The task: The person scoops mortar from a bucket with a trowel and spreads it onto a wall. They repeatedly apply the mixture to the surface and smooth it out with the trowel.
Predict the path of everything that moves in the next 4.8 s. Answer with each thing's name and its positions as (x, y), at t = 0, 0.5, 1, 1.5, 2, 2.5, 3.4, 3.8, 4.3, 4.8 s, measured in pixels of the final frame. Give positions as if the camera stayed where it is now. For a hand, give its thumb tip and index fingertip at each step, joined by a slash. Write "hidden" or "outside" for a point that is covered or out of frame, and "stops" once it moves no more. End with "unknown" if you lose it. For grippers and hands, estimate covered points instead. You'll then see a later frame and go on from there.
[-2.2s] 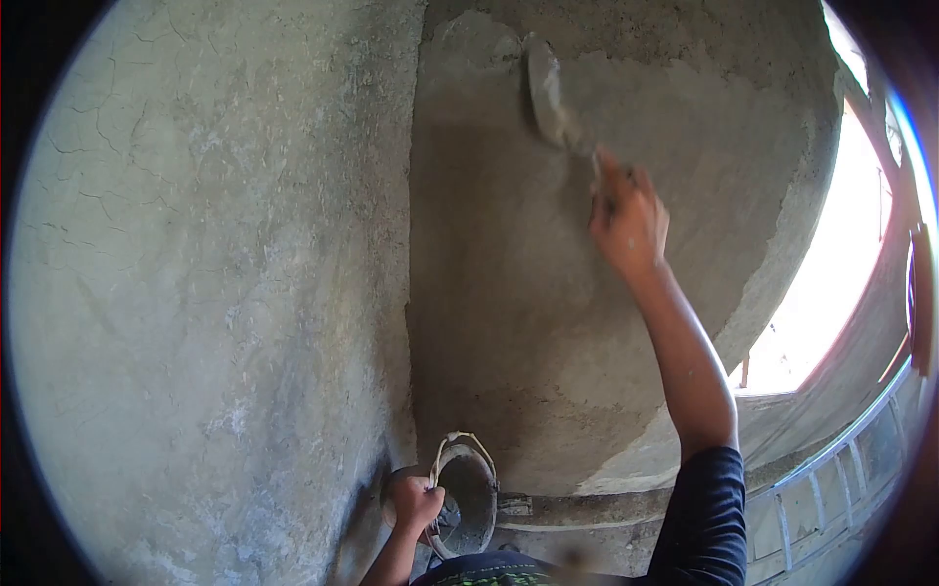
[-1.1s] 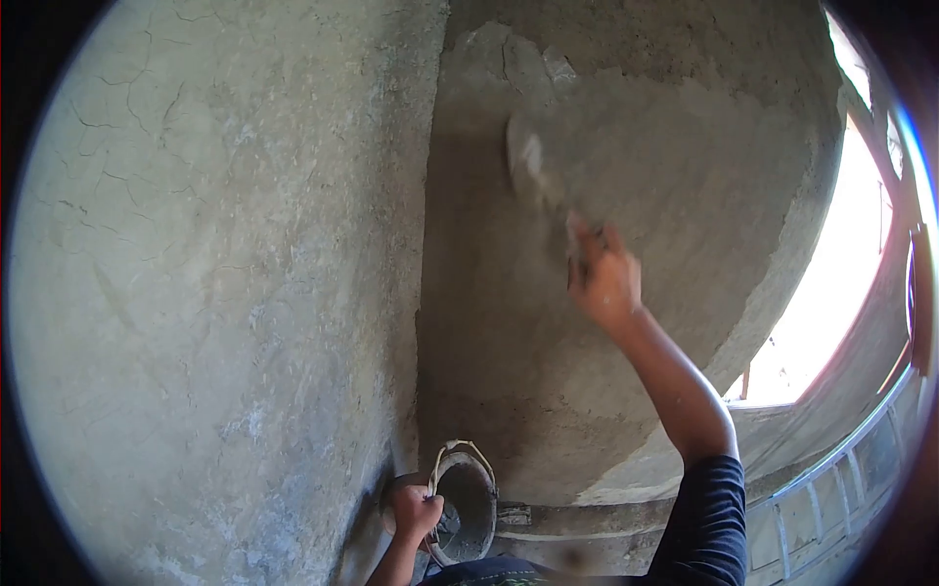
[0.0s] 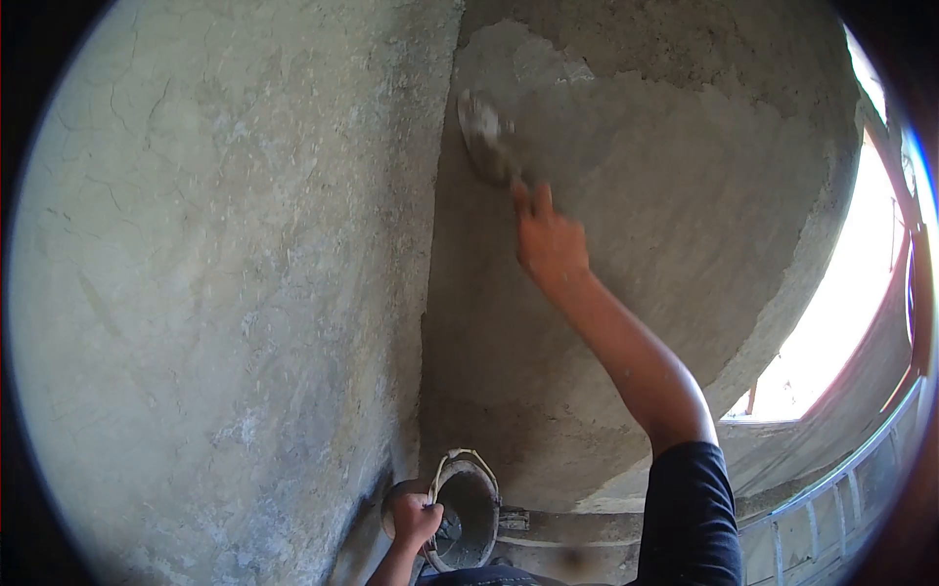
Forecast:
pointed metal trowel: (490, 149) (539, 65) (522, 186) (507, 205) (602, 396) (595, 483) (629, 500) (613, 496) (588, 527) (640, 492)
mortar bucket with yellow handle: (458, 516) (454, 518) (454, 517) (464, 516) (472, 507) (502, 494) (568, 478) (591, 483) (602, 476) (596, 485)
left hand: (436, 506)/(427, 514) (436, 507)/(427, 515) (435, 509)/(426, 516) (443, 511)/(434, 517) (439, 503)/(435, 509) (465, 484)/(466, 489) (537, 472)/(540, 473) (559, 477)/(562, 482) (580, 462)/(580, 469) (564, 471)/(567, 475)
right hand: (533, 228)/(523, 187) (572, 150)/(566, 100) (581, 275)/(563, 226) (577, 279)/(546, 238) (623, 450)/(610, 423) (617, 524)/(600, 508) (655, 513)/(636, 522) (642, 511)/(629, 510) (619, 523)/(613, 514) (661, 505)/(649, 517)

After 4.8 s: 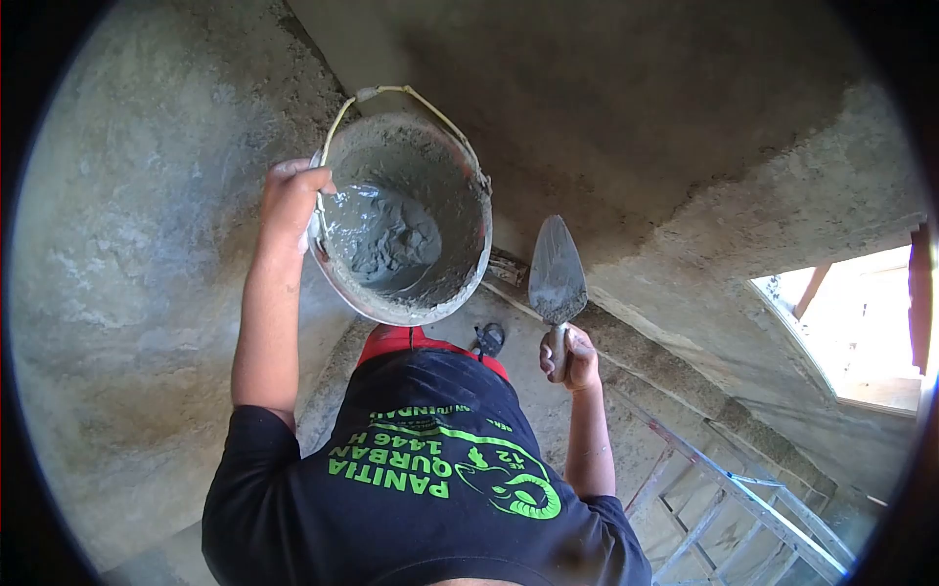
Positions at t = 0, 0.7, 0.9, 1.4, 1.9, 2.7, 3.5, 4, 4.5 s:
pointed metal trowel: (558, 290) (509, 272) (487, 283) (529, 271) outside hidden hidden outside (397, 208)
mortar bucket with yellow handle: (402, 220) (383, 228) (382, 225) (372, 221) (337, 240) (300, 211) (293, 211) (298, 220) (312, 203)
left hand: (323, 176)/(328, 184) (325, 185)/(327, 194) (326, 180)/(328, 187) (316, 202)/(317, 204) (303, 224)/(303, 229) (286, 192)/(283, 199) (283, 194)/(278, 202) (285, 205)/(281, 212) (287, 190)/(288, 195)
right hand: (573, 332)/(554, 338) (570, 301)/(565, 273) (568, 299)/(554, 276) (579, 296)/(558, 312) outside unknown

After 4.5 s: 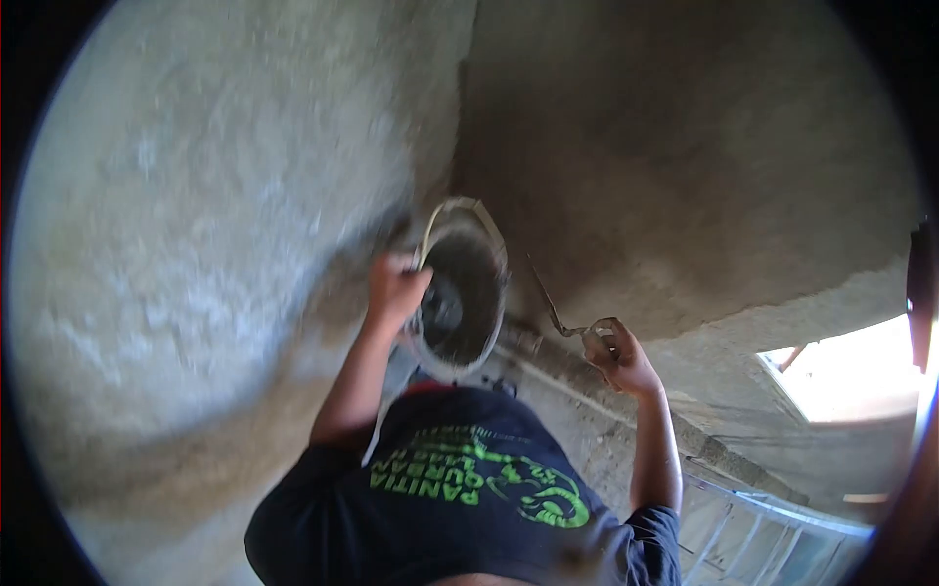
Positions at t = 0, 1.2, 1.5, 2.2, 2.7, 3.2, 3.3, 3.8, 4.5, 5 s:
pointed metal trowel: (556, 314) (514, 383) (533, 350) hidden hidden hidden hidden outside hidden outside
mortar bucket with yellow handle: (458, 293) (550, 354) (522, 321) (439, 311) (446, 305) (448, 301) (447, 300) (460, 303) (473, 315) (464, 317)
left hand: (424, 272)/(420, 276) (539, 317)/(528, 321) (470, 294)/(466, 301) (404, 286)/(398, 288) (416, 281)/(408, 287) (423, 277)/(414, 282) (422, 275)/(414, 280) (433, 279)/(424, 284) (450, 294)/(440, 299) (441, 297)/(433, 299)
right hand: (590, 355)/(592, 327) (565, 394)/(550, 393) (580, 377)/(555, 384) unknown

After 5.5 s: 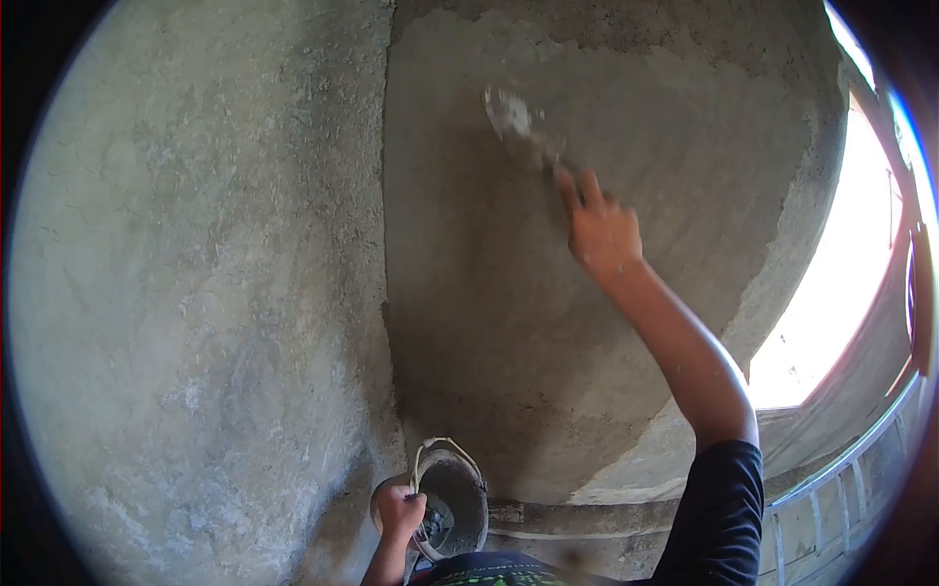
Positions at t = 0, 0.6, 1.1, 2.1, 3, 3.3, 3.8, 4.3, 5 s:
pointed metal trowel: (525, 135) (478, 114) (520, 470) (544, 503) (533, 514) (560, 457) (644, 164) (593, 79) (542, 97)
mortar bucket with yellow handle: (445, 505) (440, 513) (440, 509) (543, 485) (541, 496) (501, 488) (456, 500) (451, 489) (441, 498)
left hand: (419, 497)/(412, 503) (416, 502)/(407, 508) (407, 502)/(400, 509) (507, 475)/(498, 483) (505, 486)/(500, 494) (459, 497)/(460, 499) (422, 491)/(417, 496) (420, 480)/(414, 485) (415, 488)/(407, 494)
right hand: (584, 215)/(567, 169) (528, 194)/(519, 156) (532, 505)/(536, 486) (593, 490)/(587, 484) (581, 517)/(573, 530) (610, 473)/(599, 491) (670, 243)/(644, 225) (649, 156)/(639, 116) (605, 171)/(593, 122)

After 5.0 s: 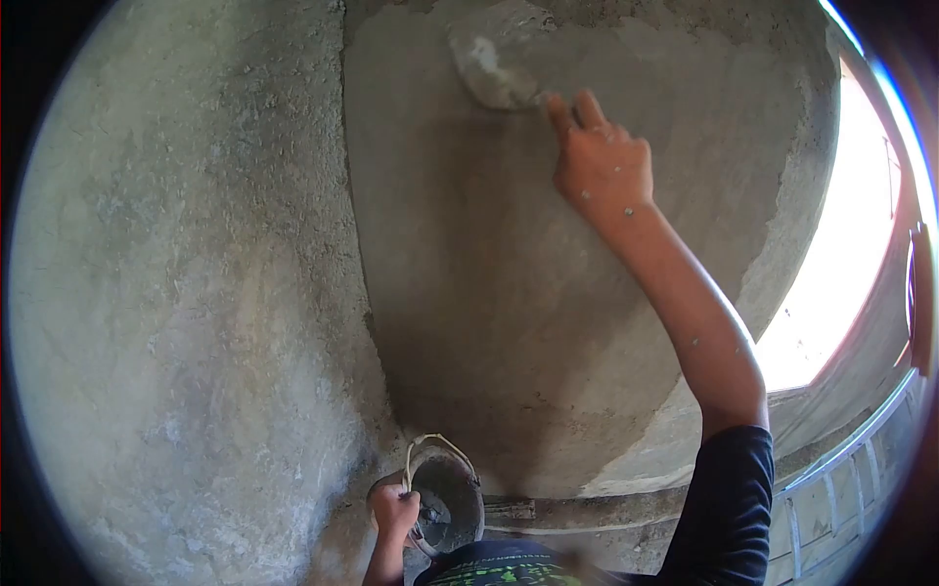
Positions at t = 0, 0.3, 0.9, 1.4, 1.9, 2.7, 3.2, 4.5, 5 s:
pointed metal trowel: (499, 79) (506, 21) (521, 18) (427, 154) (587, 114) (491, 166) (474, 57) (525, 482) (519, 492)
mortar bucket with yellow handle: (440, 502) (435, 505) (435, 513) (438, 517) (441, 513) (473, 510) (454, 506) (482, 466) (522, 459)
left hand: (412, 494)/(405, 501) (413, 493)/(404, 502) (416, 500)/(407, 507) (416, 506)/(408, 514) (408, 510)/(402, 516) (433, 516)/(431, 523) (420, 503)/(416, 505) (447, 472)/(444, 481) (489, 463)/(484, 471)
right hand: (577, 152)/(559, 99) (575, 100)/(559, 47) (585, 106)/(576, 54) (525, 210)/(491, 160) (646, 211)/(631, 157) (547, 215)/(544, 194) (530, 123)/(518, 95) (572, 483)/(567, 468) (556, 477)/(552, 473)

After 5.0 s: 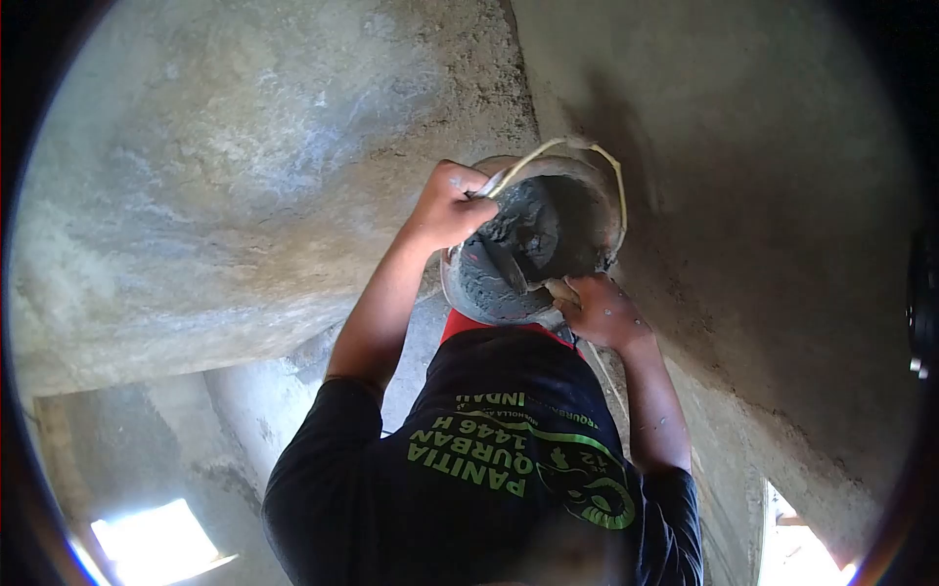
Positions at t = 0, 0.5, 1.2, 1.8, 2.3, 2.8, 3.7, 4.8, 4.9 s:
pointed metal trowel: (514, 272) (504, 261) (506, 233) hidden hidden hidden hidden hidden hidden
mortar bucket with yellow handle: (530, 240) (525, 246) (450, 204) (433, 230) (448, 240) (452, 241) (433, 241) stops
left hand: (486, 205)/(470, 207) (483, 210)/(470, 212) (414, 176)/(405, 187) (409, 192)/(407, 193) (416, 205)/(415, 205) (420, 208)/(416, 210) (402, 207)/(397, 209) stops
right hand: (562, 304)/(570, 297) (554, 306)/(544, 312) (543, 299)/(531, 294) unknown

